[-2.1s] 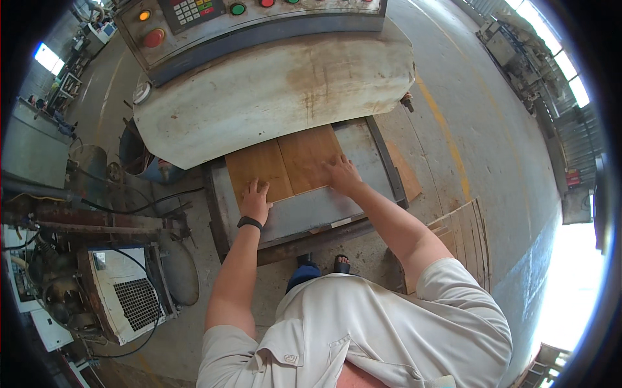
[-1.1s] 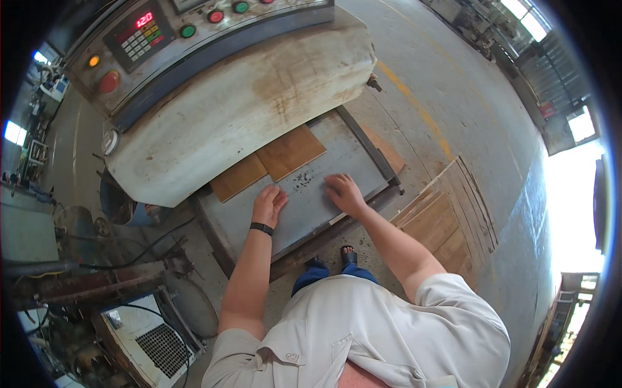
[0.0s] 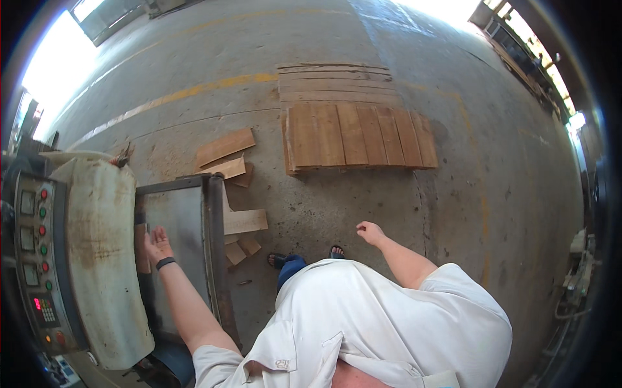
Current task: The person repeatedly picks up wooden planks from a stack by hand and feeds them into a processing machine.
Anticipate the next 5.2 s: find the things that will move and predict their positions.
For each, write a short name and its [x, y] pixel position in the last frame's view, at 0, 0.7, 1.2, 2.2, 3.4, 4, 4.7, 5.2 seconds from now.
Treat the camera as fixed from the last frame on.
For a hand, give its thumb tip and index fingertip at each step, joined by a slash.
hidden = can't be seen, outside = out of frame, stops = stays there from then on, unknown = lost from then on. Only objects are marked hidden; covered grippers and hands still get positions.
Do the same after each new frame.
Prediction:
brown wooden plank: [303, 137] [303, 137] [303, 137] [300, 134] [295, 129] [281, 138] [248, 193] [203, 296]
brown wooden plank: [329, 136] [329, 136] [329, 136] [326, 135] [350, 131] [340, 127] [302, 145] [219, 235]
left hand: [145, 236]/[149, 235] [286, 274]/[282, 270] [281, 181]/[280, 180] [302, 173]/[287, 169] [274, 166]/[274, 161] [269, 174]/[269, 173] [273, 244]/[264, 241] [247, 316]/[242, 314]
right hand: [359, 231]/[358, 226] [388, 251]/[389, 250] [367, 186]/[367, 185] [332, 164]/[344, 161] [375, 158]/[379, 155] [361, 142]/[361, 145] [351, 157]/[345, 155] [262, 220]/[259, 216]

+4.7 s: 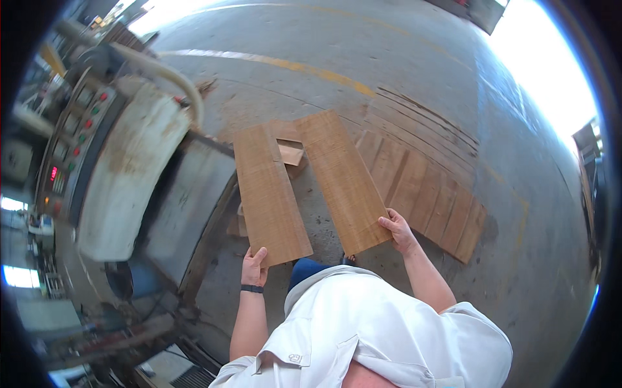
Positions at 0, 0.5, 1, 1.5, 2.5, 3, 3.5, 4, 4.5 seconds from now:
brown wooden plank: [269, 196] [187, 250] [181, 244] [174, 245] [158, 227] [155, 224] [154, 221] [151, 215] hidden
brown wooden plank: [344, 181] [231, 211] [210, 205] [197, 208] [177, 194] [173, 193] [172, 188] [167, 185] hidden
left hand: [265, 249]/[262, 241] [212, 286]/[211, 281] [211, 277]/[214, 275] [224, 282]/[208, 270] [184, 246]/[173, 235] [174, 237]/[164, 227] [175, 235]/[165, 227] [176, 227]/[167, 218] [276, 248]/[277, 236]
right hand: [381, 218]/[378, 213] [271, 223]/[273, 217] [246, 216]/[251, 205] [252, 234]/[233, 228] [202, 204]/[191, 199] [194, 199]/[182, 193] [186, 192]/[178, 185] [232, 206]/[226, 199] [349, 324]/[354, 320]

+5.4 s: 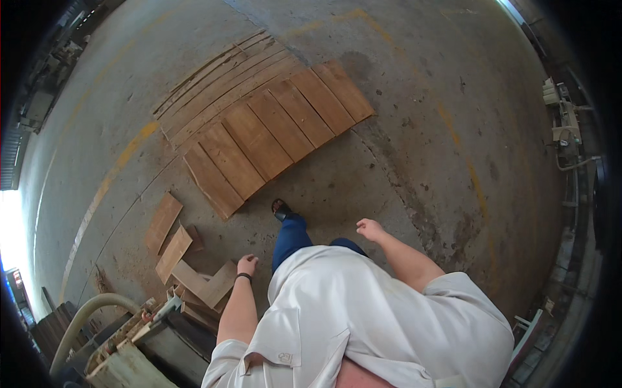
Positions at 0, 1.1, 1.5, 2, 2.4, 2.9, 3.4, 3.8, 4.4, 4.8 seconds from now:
brown wooden plank: [257, 141] [257, 141] [256, 146] [257, 143] [242, 138] [225, 186] [216, 251] [228, 332] outside outside
brown wooden plank: [282, 126] [282, 126] [281, 132] [280, 128] [294, 114] [362, 147] [341, 169] [284, 198] [218, 325] [202, 353]
left hand: [257, 258]/[254, 255] [276, 183]/[261, 183] [276, 177]/[261, 180] [269, 175]/[266, 179] [238, 173]/[233, 168] [224, 217]/[219, 216] [242, 285]/[238, 281] [268, 344]/[264, 340] [277, 385]/[275, 380] [262, 382]/[261, 384]
right hand: [358, 233]/[358, 227] [305, 155]/[310, 143] [304, 149]/[313, 144] [302, 151]/[304, 149] [330, 126]/[329, 122] [391, 158]/[395, 159] [370, 166]/[372, 166] [329, 181]/[329, 181] [235, 306]/[233, 300] [216, 338]/[207, 331]

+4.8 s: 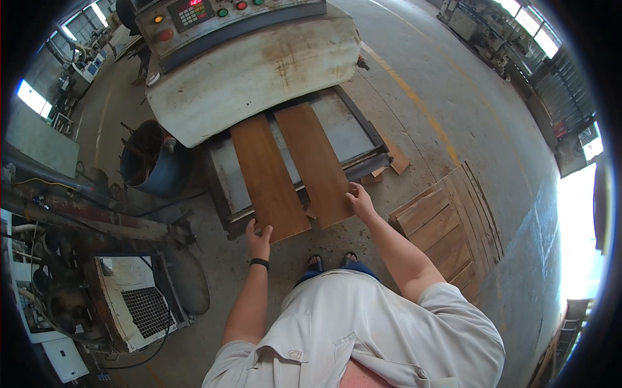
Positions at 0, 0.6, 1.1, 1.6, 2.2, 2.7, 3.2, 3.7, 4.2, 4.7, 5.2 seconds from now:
brown wooden plank: [268, 178] [261, 170] [252, 151] [246, 138] [241, 130] [241, 123] [250, 129] hidden hidden hidden hidden
brown wooden plank: [317, 165] [303, 155] [294, 135] [287, 125] [282, 119] [279, 110] [279, 110] hidden hidden hidden hidden
left hand: [269, 226]/[256, 220] [283, 228]/[279, 210] [267, 196]/[263, 179] [259, 180]/[256, 163] [253, 163]/[249, 147] [250, 151]/[246, 137] [343, 209]/[348, 199] [340, 258]/[342, 252] [377, 264]/[377, 259] [448, 266]/[447, 262] [432, 292]/[430, 281]
right hand: [346, 194]/[350, 185] [337, 202]/[326, 189] [318, 164]/[307, 156] [306, 146]/[296, 138] [296, 135]/[292, 121] [322, 158]/[316, 147] [369, 291]/[373, 289] [333, 360]/[334, 360] [384, 348]/[385, 348] [426, 348]/[425, 348] [442, 337]/[441, 337]

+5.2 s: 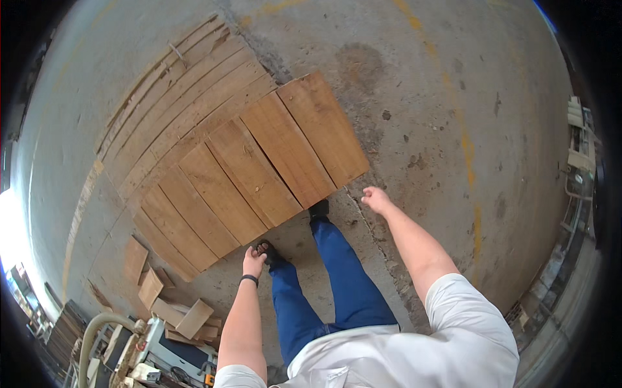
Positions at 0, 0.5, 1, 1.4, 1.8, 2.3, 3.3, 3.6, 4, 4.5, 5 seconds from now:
brown wooden plank: [255, 174] [248, 173] [260, 162] [219, 167] [188, 250] [169, 334] outside outside outside outside outside
wide brown wooden plank: [325, 128] [319, 133] [326, 128] [333, 144] [387, 247] [374, 315] outside outside outside outside outside
left hand: [265, 255]/[250, 246] [280, 218]/[259, 219] [288, 203]/[288, 205] [214, 224]/[208, 218] [188, 287]/[185, 283] [192, 357]/[195, 351] outside outside outside outside outside
right hand: [362, 201]/[364, 192] [346, 166]/[359, 149] [358, 167]/[360, 161] [377, 184]/[379, 174] [416, 263]/[423, 257] [408, 314]/[414, 308] [222, 386]/[224, 381] outside/[211, 386] [194, 387]/[192, 380] outside outside

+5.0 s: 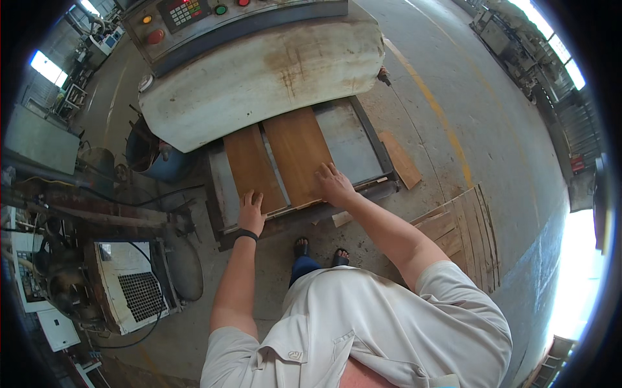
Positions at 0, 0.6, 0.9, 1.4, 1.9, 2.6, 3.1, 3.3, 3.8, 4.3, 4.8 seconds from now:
brown wooden plank: [253, 171] [251, 158] [251, 154] [248, 144] [246, 138] hidden hidden hidden hidden hidden hidden
wide brown wooden plank: [301, 157] [291, 136] [287, 134] [288, 130] [284, 124] [293, 120] hidden hidden hidden hidden hidden
left hand: [264, 216]/[261, 195] [259, 191]/[256, 171] [256, 182]/[253, 162] [251, 171]/[248, 154] [242, 203]/[237, 191] [301, 219]/[306, 207] [349, 261]/[356, 252] [338, 272]/[342, 264] [363, 251]/[363, 245] [388, 232]/[387, 228] [393, 239]/[393, 226]
right hand: [323, 195]/[318, 173] [316, 168]/[309, 145] [310, 160]/[307, 149] [308, 144]/[307, 140] [304, 133]/[304, 128] [367, 222]/[368, 216] [335, 352]/[335, 352] [333, 361]/[336, 360] [392, 321]/[393, 320] [399, 284]/[400, 285] [410, 269]/[417, 275]

